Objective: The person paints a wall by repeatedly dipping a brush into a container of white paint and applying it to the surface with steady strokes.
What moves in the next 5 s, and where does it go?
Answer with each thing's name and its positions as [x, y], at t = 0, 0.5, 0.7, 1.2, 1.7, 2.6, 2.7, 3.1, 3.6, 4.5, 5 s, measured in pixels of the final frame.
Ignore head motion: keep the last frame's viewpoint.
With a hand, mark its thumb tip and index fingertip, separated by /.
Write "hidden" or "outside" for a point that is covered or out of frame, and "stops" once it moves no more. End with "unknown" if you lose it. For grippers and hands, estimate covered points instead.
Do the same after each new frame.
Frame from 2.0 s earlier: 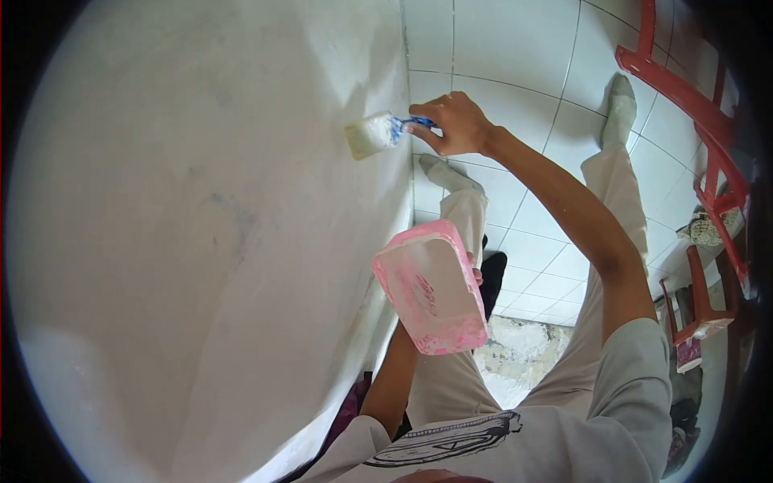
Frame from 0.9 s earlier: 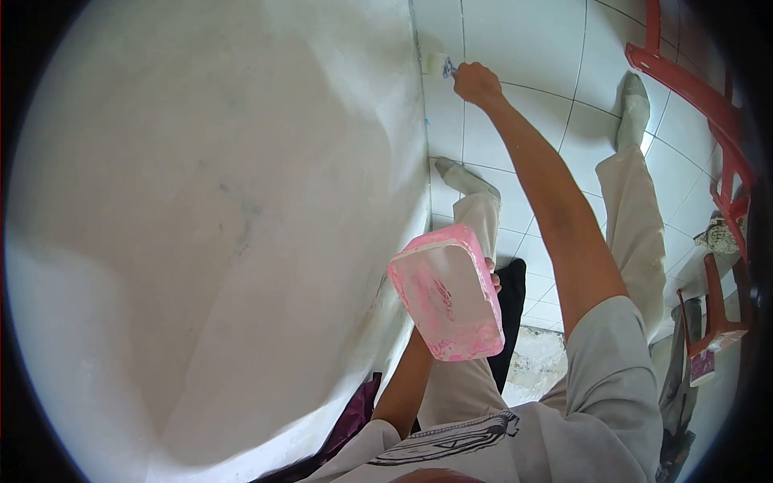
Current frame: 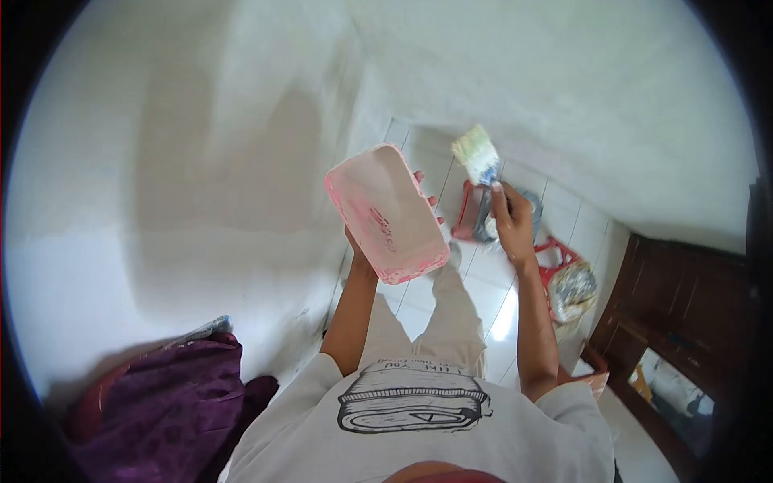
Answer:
pink plastic paint container: [386, 214] [346, 243] [332, 277] [345, 315] [371, 285] [496, 314] [486, 306] [436, 289] [379, 308] [369, 306] [370, 293]
blue-handled paintbrush: [484, 169] [562, 334] [474, 369] [316, 345] [354, 330] [494, 340] [499, 334] [428, 330] [376, 334] [355, 311] [349, 299]
left hand: [360, 198]/[393, 173] [332, 231]/[376, 202] [308, 270]/[354, 241] [295, 280]/[350, 273] [328, 260]/[380, 251] [466, 296]/[507, 267] [458, 277]/[500, 262] [392, 257]/[454, 249] [340, 274]/[400, 271] [318, 261]/[385, 258] [324, 256]/[383, 250]
right hand: [488, 187]/[476, 194] [556, 357]/[551, 330] [484, 399]/[489, 378] [342, 356]/[350, 349] [381, 338]/[388, 332] [515, 348]/[520, 336] [511, 349]/[516, 337] [448, 340]/[455, 331] [397, 342]/[404, 334] [375, 334]/[384, 331] [368, 312]/[376, 307]

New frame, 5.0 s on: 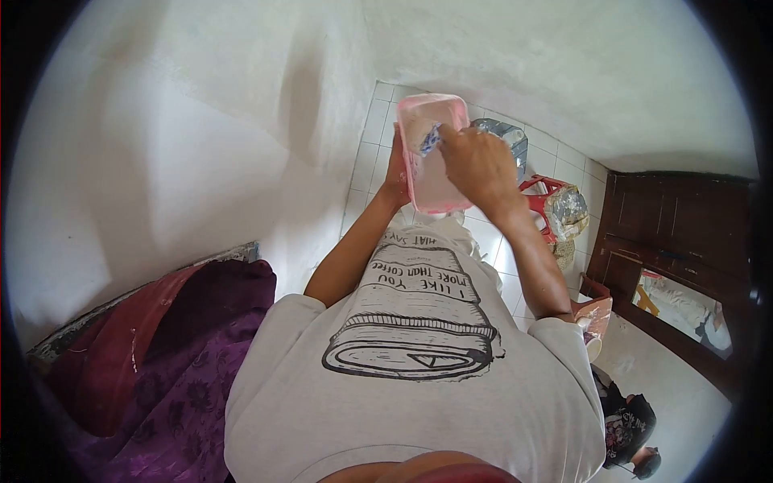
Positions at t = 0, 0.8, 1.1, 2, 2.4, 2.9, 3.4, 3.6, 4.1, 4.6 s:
pink plastic paint container: [432, 155] [421, 153] [406, 157] [404, 151] [402, 148] [403, 153] [392, 161] [398, 165] [403, 159] [404, 160]
blue-handled paintbrush: [430, 140] [430, 138] [412, 176] [415, 164] [409, 173] [407, 179] [404, 187] [394, 140] [403, 133] [399, 137]
left hand: [392, 124]/[439, 118] [378, 125]/[424, 117] [365, 131]/[413, 120] [370, 124]/[410, 121] [364, 127]/[412, 122] [366, 134]/[409, 127] [353, 146]/[396, 134] [353, 145]/[396, 132] [357, 136]/[400, 122] [361, 135]/[402, 127]
right hand: [449, 147]/[453, 144] [444, 149]/[458, 145] [424, 170]/[435, 163] [432, 159]/[438, 156] [427, 169]/[430, 164] [430, 189]/[421, 177] [428, 190]/[415, 183] [422, 160]/[410, 148] [427, 163]/[419, 147] [440, 172]/[427, 149]

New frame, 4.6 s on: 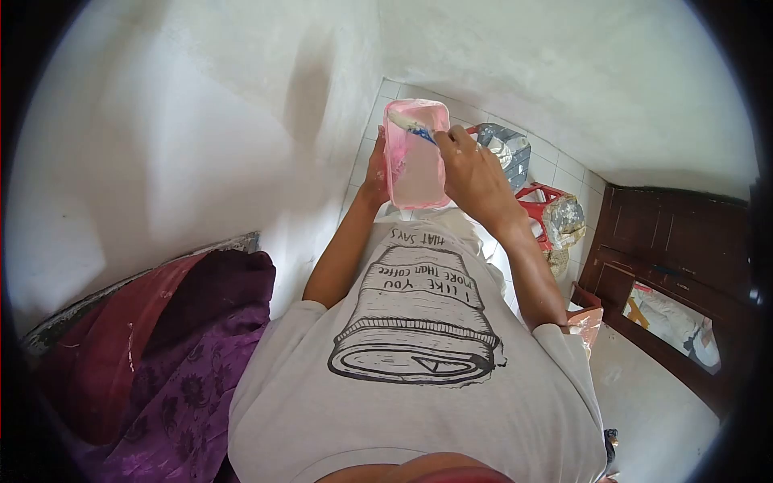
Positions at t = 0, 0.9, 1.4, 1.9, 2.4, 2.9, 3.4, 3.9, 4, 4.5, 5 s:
pink plastic paint container: [417, 155] [412, 151] [410, 156] [412, 160] [434, 166] [430, 145] [419, 136] [414, 138] [415, 139] [405, 135] [413, 134]
blue-handled paintbrush: [418, 130] [423, 170] [424, 172] [433, 178] [438, 175] [433, 164] [421, 159] [445, 147] [441, 151] [430, 143] [412, 153]
left hand: [375, 126]/[416, 122] [379, 129]/[413, 120] [376, 137]/[410, 126] [375, 129]/[419, 129] [407, 132]/[438, 133] [396, 115]/[437, 117] [379, 111]/[424, 107] [372, 105]/[414, 100] stops
right hand: [456, 169]/[445, 145] [445, 186]/[443, 175] [450, 188]/[442, 172] [471, 184]/[456, 164] [473, 186]/[458, 171] [463, 185]/[459, 168] [452, 180]/[449, 164] [486, 165]/[471, 142] [482, 168]/[463, 145] [464, 150]/[450, 143] [449, 158]/[439, 148]

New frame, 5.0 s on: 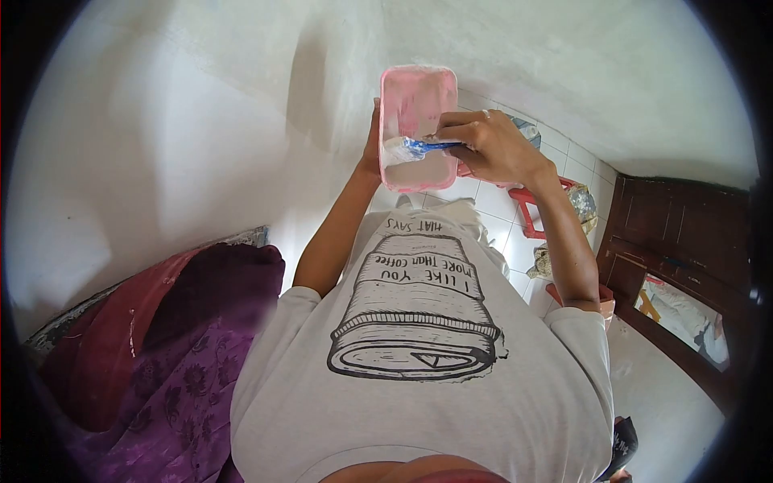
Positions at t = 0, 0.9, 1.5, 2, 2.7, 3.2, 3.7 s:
pink plastic paint container: [418, 128] [436, 153] [429, 184] [397, 204] [332, 253] [322, 247] [326, 241]
blue-handled paintbrush: [415, 147] [450, 179] [475, 166] [453, 84] hidden hidden hidden
left hand: [374, 96]/[420, 95] [390, 127]/[443, 121] [387, 170]/[419, 144] [345, 202]/[384, 167] [285, 249]/[321, 217] [274, 246]/[310, 206] [273, 242]/[316, 192]
right hand: [453, 152]/[443, 141] [481, 187]/[474, 172] [501, 183]/[492, 163] [485, 109]/[461, 82] unknown

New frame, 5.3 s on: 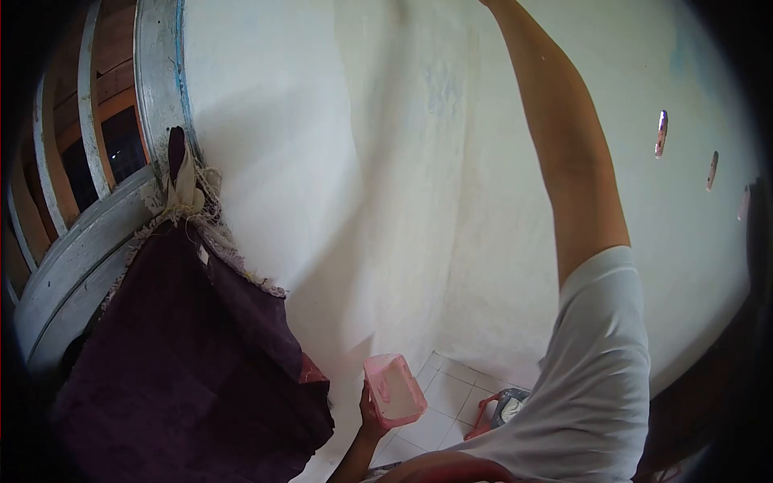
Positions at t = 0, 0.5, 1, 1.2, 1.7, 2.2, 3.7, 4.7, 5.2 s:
pink plastic paint container: [394, 390] [385, 398] [390, 394] [391, 393] [388, 400] [393, 401] [371, 401] [381, 399] [386, 397]
blue-handled paintbrush: hidden [427, 161] [421, 135] [418, 123] [412, 159] [404, 200] hidden hidden [420, 165]
right hand: outside [438, 157]/[430, 148] unknown

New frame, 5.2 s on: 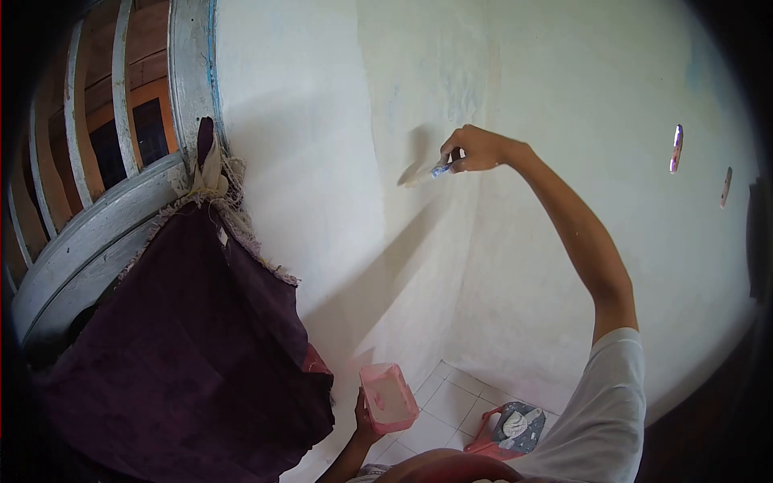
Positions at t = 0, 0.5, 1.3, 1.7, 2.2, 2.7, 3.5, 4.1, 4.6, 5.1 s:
pink plastic paint container: [389, 397] [389, 397] [388, 406] [389, 408] [393, 418] [391, 425] [390, 427] [389, 428] [388, 425] [386, 422]
blue-handled paintbrush: [437, 170] hidden hidden [388, 151] [395, 229] [401, 292] [373, 120] [389, 224] [399, 290] hidden
left hand: [365, 386]/[391, 377] [365, 387]/[390, 377] [362, 396]/[390, 385] [362, 397]/[393, 388] [368, 407]/[396, 398] [367, 413]/[395, 405] [365, 413]/[395, 407] [364, 417]/[395, 409] [363, 411]/[392, 404] [361, 409]/[390, 402]
right hand: [453, 170]/[447, 164] outside outside [409, 160]/[407, 153] outside [418, 296]/[407, 285] [383, 140]/[383, 134] [418, 27]/[416, 21] [412, 277]/[400, 273] outside

